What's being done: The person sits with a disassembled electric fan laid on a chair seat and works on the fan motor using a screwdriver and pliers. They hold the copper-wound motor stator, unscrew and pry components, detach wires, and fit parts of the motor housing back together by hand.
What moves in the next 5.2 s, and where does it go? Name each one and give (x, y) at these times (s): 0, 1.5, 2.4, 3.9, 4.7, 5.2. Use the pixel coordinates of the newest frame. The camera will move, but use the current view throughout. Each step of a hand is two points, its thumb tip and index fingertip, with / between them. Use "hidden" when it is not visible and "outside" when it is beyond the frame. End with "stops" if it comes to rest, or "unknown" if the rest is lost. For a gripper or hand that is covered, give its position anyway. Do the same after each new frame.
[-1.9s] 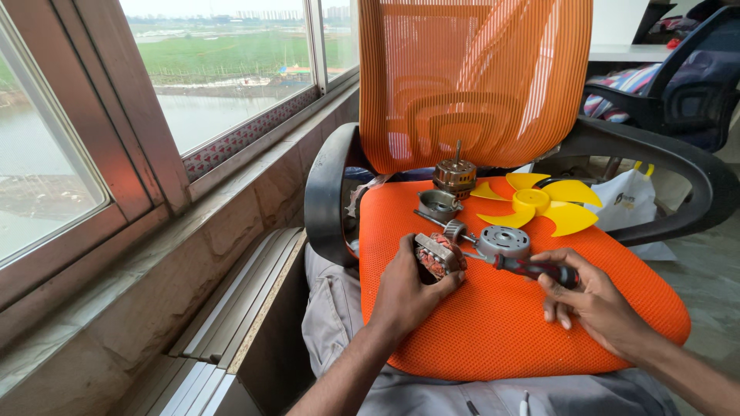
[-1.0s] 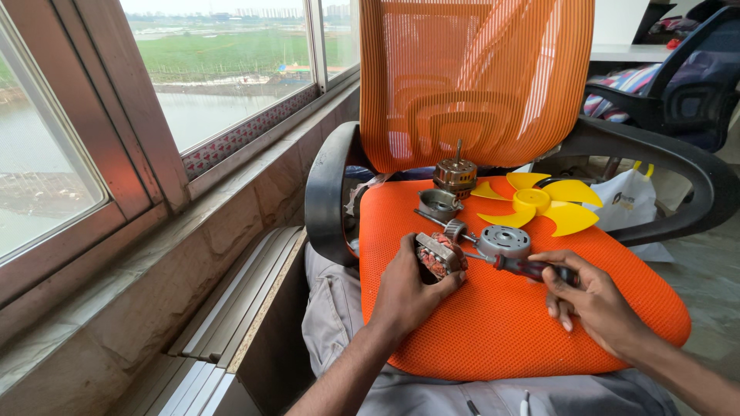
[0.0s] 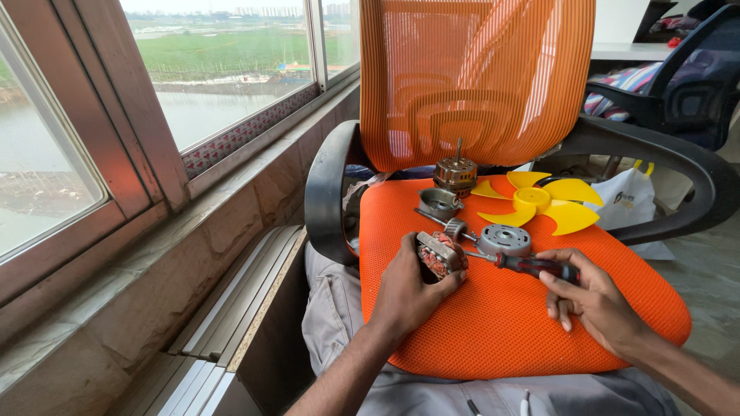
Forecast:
copper-wound motor stator: (439, 255) (428, 252) (436, 198) (441, 252) stops
red and black screwdriver: (525, 265) (520, 265) (530, 247) (527, 264) stops
left hand: (463, 276)/(427, 245) (452, 276)/(401, 218) (452, 224)/(414, 171) (451, 279)/(425, 234) stops
right hand: (552, 273)/(541, 264) (549, 266)/(533, 261) (571, 251)/(552, 256) (562, 266)/(552, 259) (551, 274)/(545, 262) (548, 275)/(544, 262)

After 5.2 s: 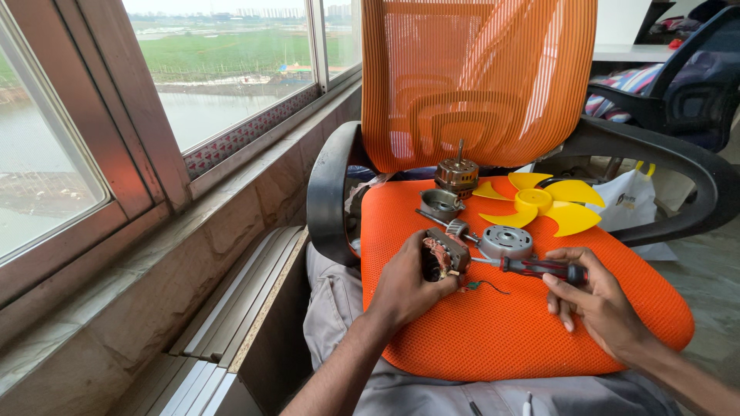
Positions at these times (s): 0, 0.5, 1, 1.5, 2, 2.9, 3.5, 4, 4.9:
right hand: (550, 276)/(546, 263) (553, 272)/(548, 264) (557, 266)/(544, 265) (557, 260)/(544, 269) (555, 257)/(544, 270) (543, 280)/(533, 274) (550, 275)/(540, 261) stops

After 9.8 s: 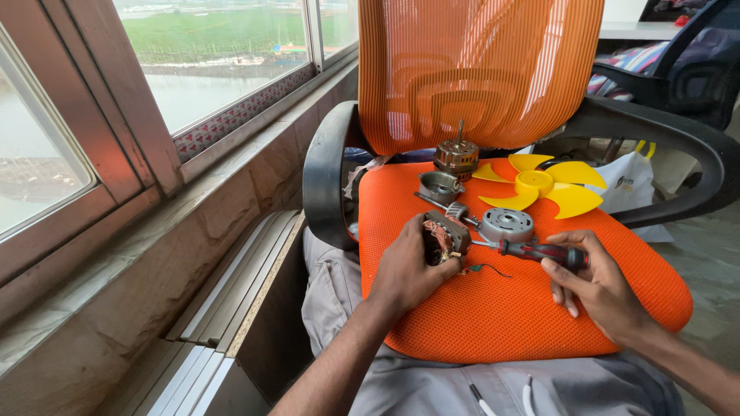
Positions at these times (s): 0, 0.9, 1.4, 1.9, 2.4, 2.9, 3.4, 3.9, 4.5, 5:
left hand: (456, 263)/(430, 225) (456, 261)/(430, 223) (458, 258)/(431, 221) (459, 255)/(430, 217) (460, 255)/(431, 216) (461, 256)/(431, 217) (462, 256)/(431, 216) (461, 257)/(431, 218) (460, 257)/(431, 218) (462, 257)/(428, 210)
right hand: (550, 264)/(550, 248) (558, 255)/(553, 252) (559, 253)/(555, 250) (558, 251)/(554, 248) (555, 256)/(552, 250) (559, 253)/(554, 246) stops

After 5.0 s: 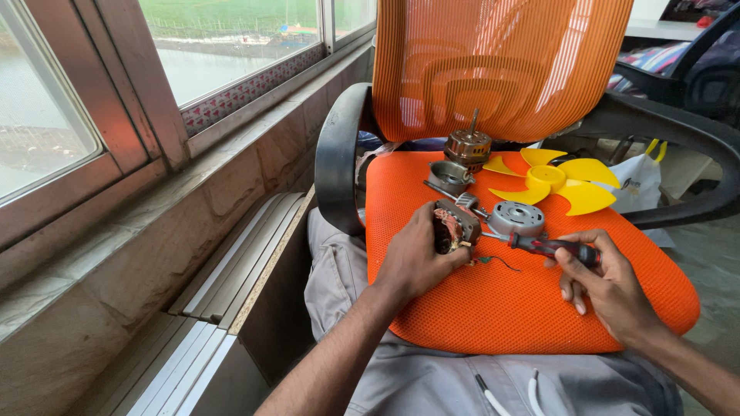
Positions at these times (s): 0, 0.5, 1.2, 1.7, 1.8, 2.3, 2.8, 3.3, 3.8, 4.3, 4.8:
copper-wound motor stator: (456, 228) (457, 227) (457, 224) (458, 224) (458, 224) (459, 224) (460, 225) (461, 224) (461, 223) (455, 215) (479, 227)
left hand: (467, 254)/(435, 206) (468, 253)/(435, 204) (470, 251)/(439, 203) (471, 251)/(438, 200) (470, 252)/(438, 201) (471, 252)/(441, 203) (472, 253)/(442, 203) (473, 253)/(441, 204) (472, 251)/(441, 201) (475, 232)/(442, 204) (496, 219)/(454, 210)
right hand: (566, 253)/(564, 248) (566, 252)/(564, 250) (567, 253)/(564, 248) (573, 248)/(569, 244) (571, 254)/(572, 242) (568, 254)/(568, 242) (570, 251)/(564, 246) (568, 254)/(565, 246) (568, 256)/(566, 247) (586, 240)/(576, 252) (583, 241)/(573, 254)

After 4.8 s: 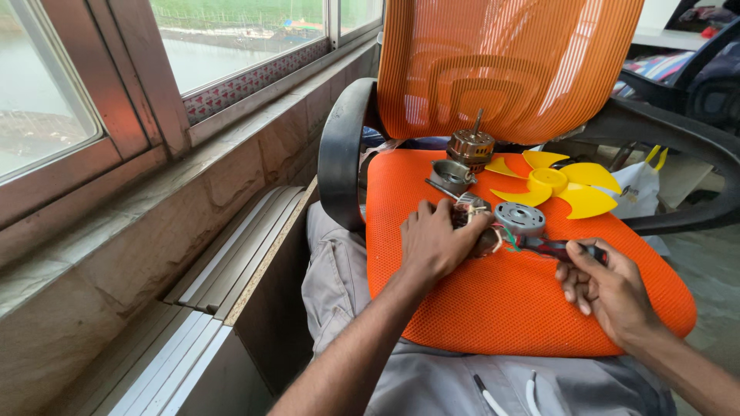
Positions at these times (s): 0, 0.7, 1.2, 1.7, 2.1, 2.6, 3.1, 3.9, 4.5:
copper-wound motor stator: (475, 229) (469, 231) (468, 232) (468, 234) (463, 236) stops
left hand: (493, 221)/(451, 211) (479, 264)/(448, 217) (478, 264)/(447, 219) (478, 268)/(446, 218) (473, 272)/(443, 220) (475, 272)/(444, 224) (474, 270)/(442, 225) stops
right hand: (580, 246)/(570, 258) (576, 248)/(572, 250) (583, 243)/(580, 235) (574, 245)/(568, 260) (573, 243)/(566, 253) (571, 246)/(564, 243) (569, 252)/(559, 244) (569, 249)/(558, 246) (567, 257)/(562, 246)

